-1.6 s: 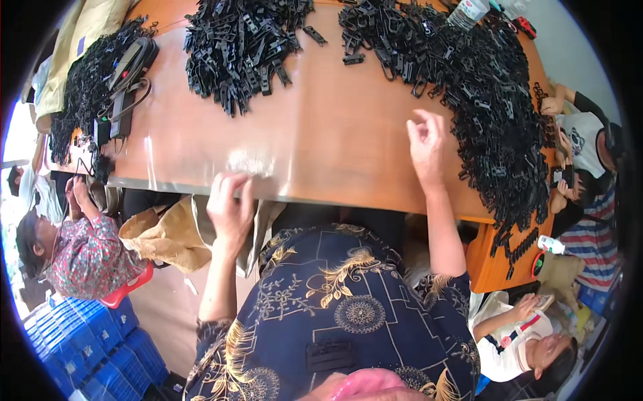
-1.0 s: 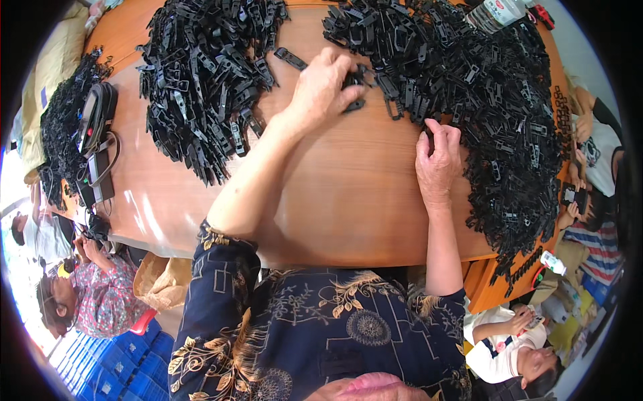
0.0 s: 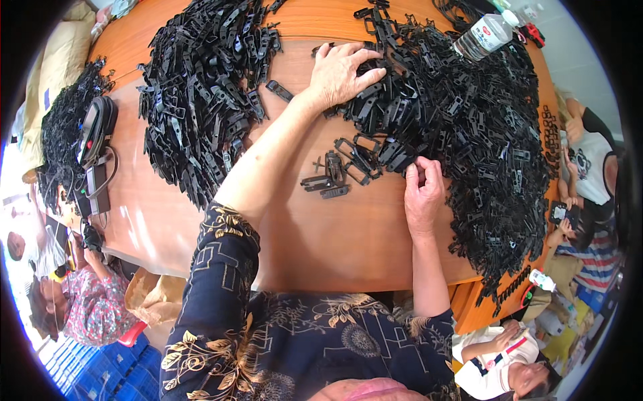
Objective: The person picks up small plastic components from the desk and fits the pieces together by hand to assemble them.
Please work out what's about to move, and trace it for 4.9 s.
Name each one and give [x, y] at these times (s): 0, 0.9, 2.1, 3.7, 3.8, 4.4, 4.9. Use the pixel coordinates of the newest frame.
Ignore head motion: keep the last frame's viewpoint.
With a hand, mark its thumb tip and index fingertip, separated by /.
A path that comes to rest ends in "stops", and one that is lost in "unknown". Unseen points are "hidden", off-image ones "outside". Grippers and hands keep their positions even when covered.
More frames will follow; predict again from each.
black plastic lever strip: [279, 90] [279, 90] [295, 257] [251, 236] [251, 236] [251, 236] [260, 231]
black plastic buckle frame: hidden hidden [305, 190] [351, 247] [351, 256] [339, 263] [319, 265]
small black plastic insert: hidden hidden [420, 214] [356, 240] [356, 244] [342, 251] [324, 254]
left hand: [380, 75]/[375, 53] [275, 92]/[285, 76] [290, 249]/[286, 233] [354, 251]/[350, 224] [350, 254]/[348, 229] [338, 253]/[332, 237] [256, 235]/[247, 225]
right hand: [411, 165]/[414, 159] [414, 180]/[413, 168] [429, 229]/[422, 222] [359, 247]/[360, 243] [360, 249]/[360, 245] [347, 260]/[345, 252] [334, 256]/[329, 245]

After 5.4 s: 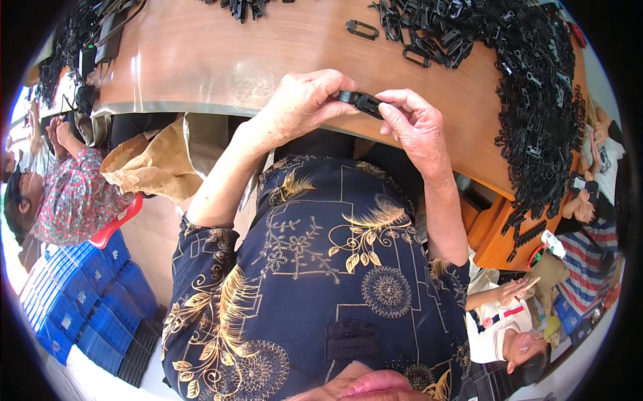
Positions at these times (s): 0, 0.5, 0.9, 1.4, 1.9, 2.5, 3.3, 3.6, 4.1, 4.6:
black plastic lever strip: [351, 98] [375, 107] [396, 115] [368, 96] hidden hidden hidden hidden hidden hidden
black plastic buckle frame: [370, 105] [385, 111] [410, 121] [367, 95] hidden hidden hidden hidden hidden hidden
black plastic buckle frame: [416, 56] [416, 56] [416, 56] [416, 56] [381, 77] [397, 86] [402, 89] [404, 87] [412, 91] [393, 95]
small black plastic insert: hidden hidden hidden hidden [471, 102] [409, 82] [402, 89] [404, 87] [410, 90] [391, 95]
left hand: [349, 111]/[349, 90] [385, 123]/[387, 97] [411, 127]/[407, 93] [403, 59]/[390, 66] [373, 85]/[366, 76] [389, 111]/[382, 94] [391, 120]/[387, 104] [329, 37]/[321, 30] outside [351, 47]/[341, 58]
right hand: [381, 107]/[377, 100] [388, 119]/[388, 111] [410, 125]/[411, 118] [494, 148]/[496, 138] [474, 111]/[477, 108] [413, 92]/[415, 90] [399, 97]/[404, 90] [413, 97]/[410, 82] [418, 95]/[416, 78] [401, 100]/[395, 87]

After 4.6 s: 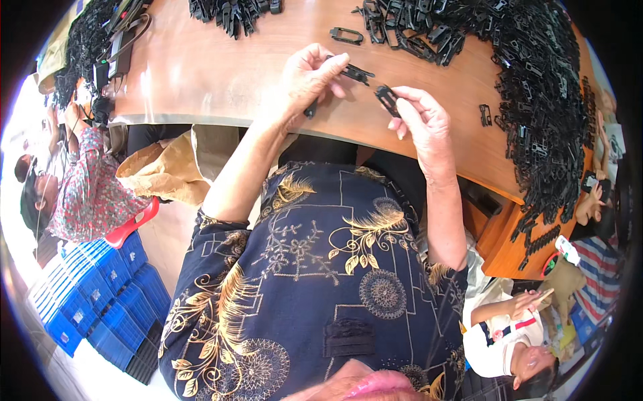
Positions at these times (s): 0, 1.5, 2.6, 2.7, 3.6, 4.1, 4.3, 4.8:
black plastic buckle frame: [388, 99] [356, 125] hidden hidden hidden hidden hidden hidden
black plastic lever strip: [353, 72] [346, 122] hidden hidden hidden hidden hidden hidden
black plastic buckle frame: [347, 36] [347, 36] [347, 36] [354, 36] [390, 110] [381, 119] [375, 113] [380, 110]
small black plastic insert: [485, 115] [485, 115] [479, 108] [464, 105] [395, 106] hidden hidden hidden
left hand: [345, 54]/[337, 66] [367, 135]/[362, 128] [335, 53]/[335, 34] [348, 39]/[349, 21] [389, 89]/[400, 98] [388, 98]/[393, 107] [381, 96]/[380, 103] [250, 4]/[233, 8]
right hand: [398, 104]/[391, 91] [373, 129]/[371, 118] [478, 113]/[482, 101] [463, 111]/[466, 97] [411, 125]/[404, 114] [402, 130]/[391, 112] [394, 121]/[384, 104] [396, 118]/[391, 104]

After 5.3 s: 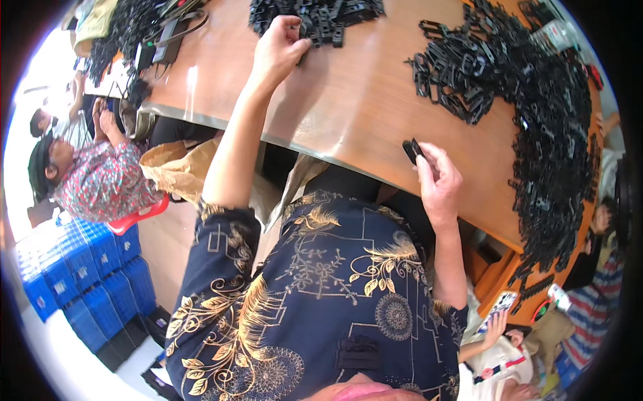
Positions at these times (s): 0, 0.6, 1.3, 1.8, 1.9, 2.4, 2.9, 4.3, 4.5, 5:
black plastic buckle frame: [413, 151] [402, 140] [381, 158] [369, 156] [351, 147] [131, 136] hidden hidden hidden hidden
black plastic lever strip: [302, 48] [397, 121] [377, 156] [360, 156] [344, 146] [131, 136] hidden hidden hidden hidden
left hand: [310, 39]/[302, 21] [392, 138]/[403, 105] [379, 164]/[383, 149] [375, 163]/[371, 136] [353, 151]/[343, 122] [121, 126]/[127, 124] [396, 59]/[400, 46] [285, 133]/[273, 138] [311, 146]/[302, 142] [388, 82]/[399, 75]
right hand: [418, 160]/[421, 148] [412, 141]/[408, 131] [392, 166]/[389, 157] [379, 161]/[375, 158] [359, 150]/[355, 150] [377, 163]/[375, 153] [468, 184]/[469, 180] [468, 190]/[469, 186] [478, 196]/[480, 192] [511, 179]/[512, 174]

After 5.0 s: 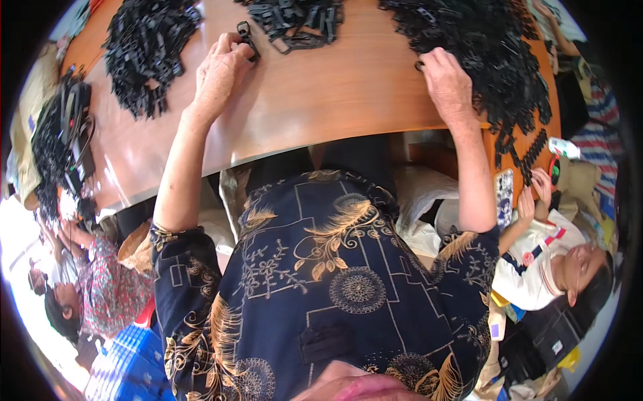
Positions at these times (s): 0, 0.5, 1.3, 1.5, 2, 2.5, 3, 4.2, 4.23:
black plastic buckle frame: hidden [248, 92] [289, 109] [290, 118] [285, 125] [266, 116] [262, 118] [282, 125] [281, 125]
small black plastic insert: [419, 66] [332, 81] [291, 104] [291, 115] hidden hidden hidden hidden hidden
black plastic lever strip: hidden hidden hidden hidden [161, 103] [182, 105] [238, 107] [272, 125] [273, 124]
black plastic buckle frame: [250, 50] [230, 69] stops
black plastic buckle frame: [243, 31] [228, 51] stops
left hand: [245, 65]/[249, 53] [245, 102]/[236, 92] [273, 103]/[290, 97] [276, 106]/[294, 103] [239, 107]/[240, 106] [192, 114]/[181, 97] [259, 123]/[229, 90] [284, 133]/[274, 114] [286, 129]/[278, 111]
right hand: [428, 64]/[426, 59] [337, 74]/[335, 66] [316, 108]/[303, 104] [312, 118]/[296, 112] [301, 124]/[282, 116] [271, 115]/[263, 109] [267, 112]/[261, 106] [293, 127]/[287, 120] [293, 128]/[288, 119]

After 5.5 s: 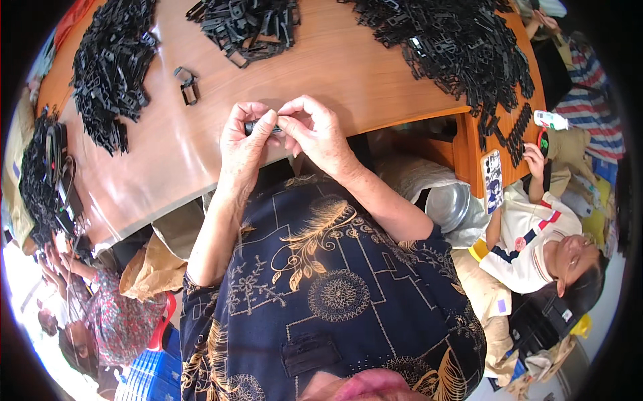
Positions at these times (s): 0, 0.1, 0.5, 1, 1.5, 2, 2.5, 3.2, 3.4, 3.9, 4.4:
black plastic buckle frame: [265, 128] [275, 120] [246, 149] hidden hidden hidden hidden hidden hidden hidden hidden
black plastic lever strip: [257, 127] [267, 121] [244, 149] [237, 148] [230, 148] [268, 160] hidden hidden hidden hidden hidden
black plastic buckle frame: [189, 93] [189, 93] [189, 93] [191, 92] [234, 99] [271, 99] [267, 105] [237, 110] [225, 111] stops
small black plastic insert: hidden hidden hidden [328, 82] [324, 78] [280, 95] [273, 102] [244, 106] [232, 107] stops
left hand: [267, 110]/[263, 108] [274, 106]/[271, 104] [230, 102]/[237, 122] [195, 96]/[182, 89] [242, 111]/[230, 83] [277, 107]/[273, 89] [274, 106]/[268, 98] [241, 108]/[240, 104] [235, 107]/[237, 105] [152, 113]/[146, 119] [140, 125]/[137, 120]
right hand: [277, 123]/[281, 119] [294, 120]/[297, 113] [410, 74]/[409, 66] [347, 67]/[338, 58] [334, 84]/[332, 79] [287, 100]/[287, 95] [289, 107]/[281, 99] [259, 108]/[249, 101] [247, 111]/[236, 102] [249, 108]/[237, 98] [233, 111]/[225, 103]

